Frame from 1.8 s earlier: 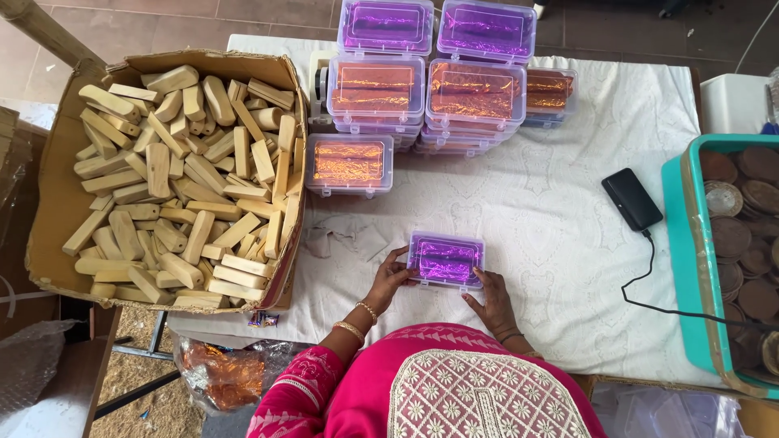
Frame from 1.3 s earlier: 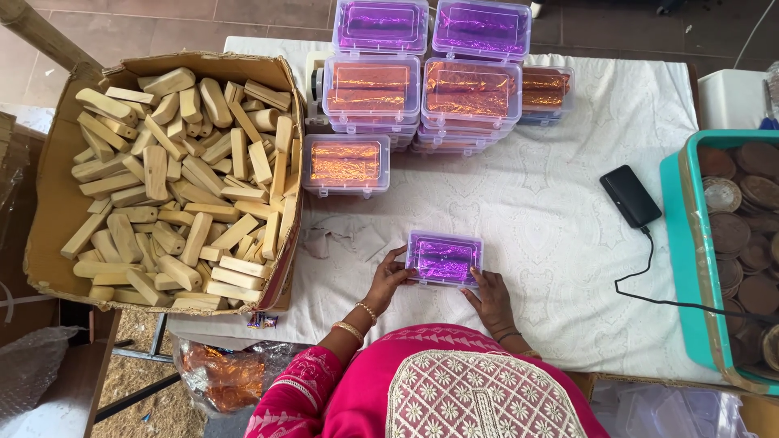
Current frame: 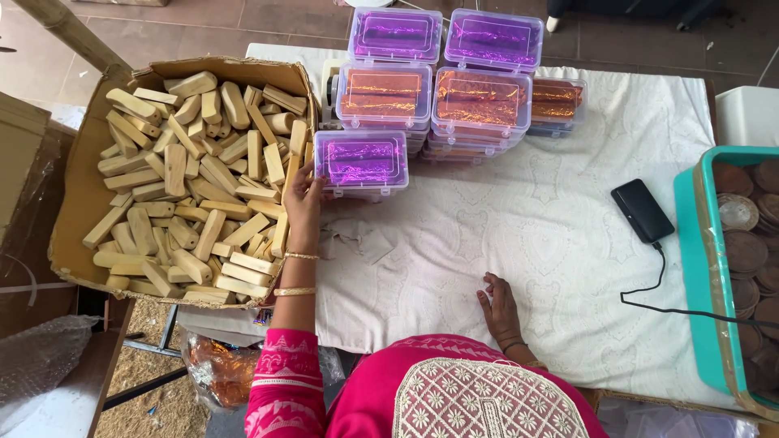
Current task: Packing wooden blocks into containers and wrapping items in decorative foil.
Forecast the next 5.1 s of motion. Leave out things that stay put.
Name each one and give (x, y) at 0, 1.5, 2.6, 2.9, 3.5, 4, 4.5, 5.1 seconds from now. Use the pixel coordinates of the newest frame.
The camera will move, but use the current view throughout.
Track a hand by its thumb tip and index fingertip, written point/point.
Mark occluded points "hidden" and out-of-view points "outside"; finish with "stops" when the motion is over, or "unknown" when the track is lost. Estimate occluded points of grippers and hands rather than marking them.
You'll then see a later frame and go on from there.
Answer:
small white cloth: (357, 237) (357, 237) (344, 245) (455, 292) (470, 284) stops
yellowish wooden block: (294, 177) (294, 177) (294, 177) (294, 177) (294, 177) (294, 177) (294, 177) (275, 186)
left hand: (323, 175)/(316, 159) (390, 195)/(384, 173) (382, 256)/(383, 250) (448, 294)/(450, 286) (286, 236)/(275, 231) (251, 230)/(244, 227) (286, 192)/(277, 188) (261, 189)/(267, 185)
right hand: (478, 290)/(487, 274) (482, 289)/(489, 277) (480, 288)/(486, 278) (474, 278)/(466, 268) (493, 287)/(495, 275) (481, 305)/(482, 286) (482, 306)/(481, 287) (488, 308)/(485, 292)

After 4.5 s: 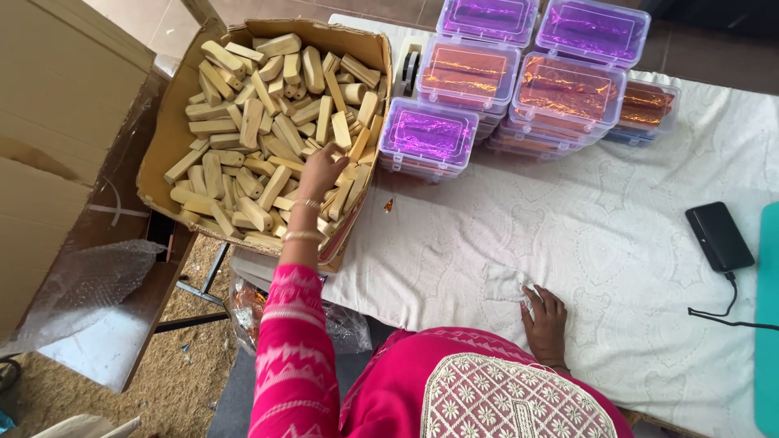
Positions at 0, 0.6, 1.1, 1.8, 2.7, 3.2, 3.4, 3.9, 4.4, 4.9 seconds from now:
small white cloth: (508, 283) (508, 283) (508, 283) hidden (521, 331) (538, 295) (555, 261) (577, 260) (553, 302) (545, 305)
yellowish wooden block: (359, 145) (340, 151) (407, 247) (516, 307) (512, 308) (524, 274) (545, 240) stops
left hand: (349, 159)/(341, 154) (325, 153)/(331, 151) (381, 236)/(389, 236) (504, 304)/(507, 300) (508, 306)/(521, 288) (471, 270)/(479, 259) (434, 244)/(439, 237) (287, 204)/(287, 202) (271, 203)/(262, 197) (267, 202)/(262, 192)
right hand: (522, 306)/(525, 287) (528, 310)/(529, 293) (533, 307)/(538, 295) (500, 315)/(504, 299) (520, 310)/(509, 312) (529, 292)/(534, 275) (548, 257)/(558, 242) (567, 277)/(575, 263) (559, 306)/(563, 307) (553, 305)/(554, 307)

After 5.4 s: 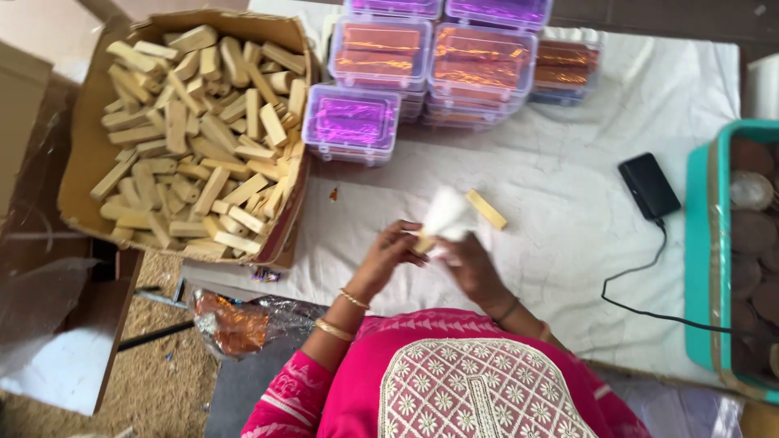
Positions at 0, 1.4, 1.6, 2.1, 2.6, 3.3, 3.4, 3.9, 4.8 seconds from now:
small white cloth: (447, 215) (479, 274) (494, 266) (526, 287) (503, 261) (511, 259) (511, 260) (505, 257) (519, 220)
pale wooden block: (425, 241) (463, 260) (472, 258) (484, 223) (493, 226) (487, 232) (487, 231) (490, 228) (489, 218)
left hand: (407, 238)/(416, 230) (449, 256)/(456, 247) (451, 248)/(457, 242) (467, 213)/(472, 201) (473, 227)/(485, 203) (467, 233)/(474, 219) (469, 232)/(473, 211) (473, 231)/(481, 203) (476, 228)/(479, 202)
right hand: (439, 260)/(437, 240) (462, 280)/(481, 271) (479, 278)/(495, 274) (516, 274)/(530, 265) (491, 240)/(517, 220) (507, 232)/(503, 223) (506, 236)/(502, 228) (495, 243)/(509, 213) (526, 209)/(530, 200)

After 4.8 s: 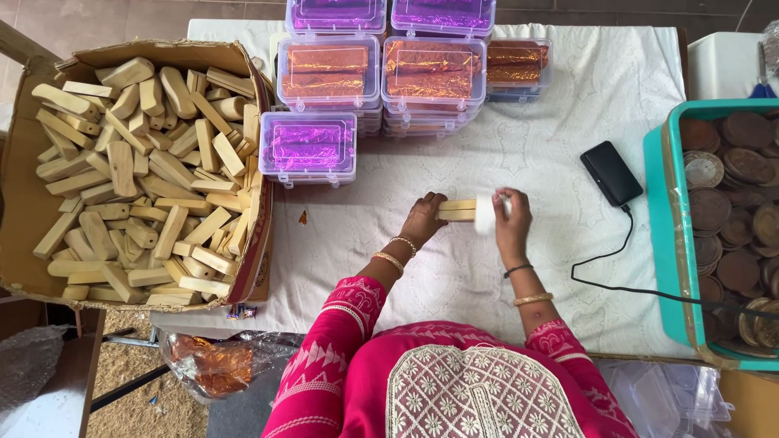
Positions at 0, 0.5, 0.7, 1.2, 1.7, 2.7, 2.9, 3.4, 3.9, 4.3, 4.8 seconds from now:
small white cloth: (486, 213) (491, 197) (500, 213) (468, 270) stops
purple and silver foil sheet: hidden hidden hidden hidden hidden hidden hidden hidden hidden (209, 335) (249, 332)
left hand: (446, 225)/(446, 200) (446, 224)/(444, 202) (445, 225)/(443, 197) (399, 270)/(395, 250) (332, 337)/(327, 318) (260, 345)/(260, 355) (260, 347)/(256, 339) (261, 321)/(243, 317) (238, 323)/(231, 319) (243, 343)/(222, 336) (282, 335)/(275, 325)
right hand: (491, 201)/(494, 191) (488, 213)/(484, 201) (507, 225)/(509, 222) (468, 286)/(472, 277) (463, 279)/(467, 268) (470, 276)/(475, 267) (470, 275)/(474, 265) (476, 276)/(479, 264) stops

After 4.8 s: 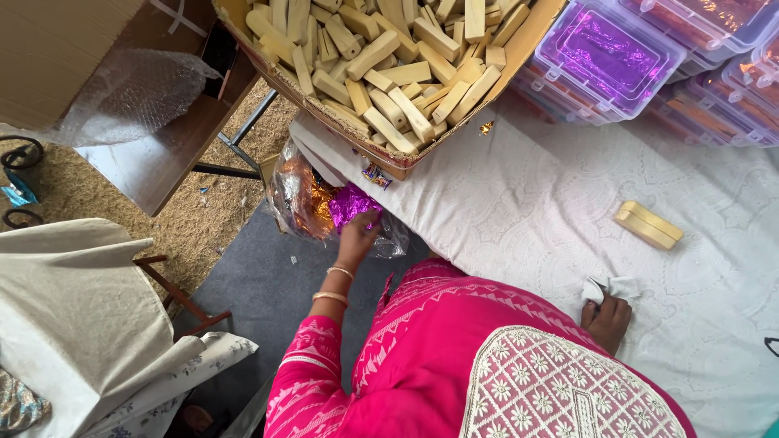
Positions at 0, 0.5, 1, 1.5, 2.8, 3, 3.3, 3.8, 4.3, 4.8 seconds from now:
small white cloth: (610, 290) (610, 290) (610, 290) (610, 290) (610, 290) (610, 290) (610, 290) (641, 276) (639, 281) (612, 311)
purple and silver foil sheet: (353, 206) (313, 187) (355, 204) (450, 233) (575, 291) (586, 285) (589, 272) (592, 273) (580, 276) (582, 287)
left hand: (377, 227)/(376, 215) (299, 201)/(296, 197) (363, 224)/(365, 220) (468, 230)/(479, 238) (623, 271)/(639, 274) (619, 267)/(640, 268) (569, 285)/(595, 284) (548, 292)/(573, 295) (535, 303)/(546, 299) (535, 309)/(560, 275)
right hand: (592, 300)/(602, 294) (586, 301)/(598, 293) (586, 302)/(598, 294) (583, 303)/(593, 311) (597, 295)/(588, 291) (603, 293)/(592, 290) (603, 288)/(590, 290) (620, 291)/(624, 276) (606, 288)/(611, 279) (589, 336)/(584, 324)

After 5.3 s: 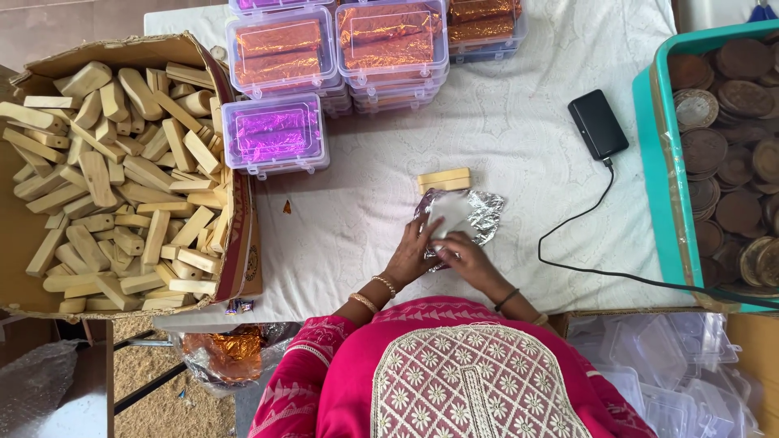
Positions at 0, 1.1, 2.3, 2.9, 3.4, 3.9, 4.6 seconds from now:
small white cloth: (452, 217) (316, 202) stops
yellowish wooden block: (443, 175) (443, 175) (443, 175) (446, 172) (452, 205) (445, 240) (435, 210)
pale wooden block: (444, 185) (444, 185) (444, 185) (446, 183) (451, 216) (447, 251) (437, 221)
purple and silver foil sheet: (463, 223) (453, 235) (445, 237) (435, 233) (441, 233) (444, 210) (440, 202)
left hand: (442, 260)/(438, 218) (429, 242)/(445, 230) (422, 252)/(429, 239) (425, 258)/(428, 232) (420, 223)/(420, 202) (417, 223)/(418, 202) (415, 231)/(417, 203)
right hand: (440, 253)/(435, 243) (479, 229)/(492, 201) (491, 224)/(496, 206) (455, 191)/(458, 165) (458, 227)/(460, 199) (461, 259)/(454, 230) (449, 228)/(443, 199)

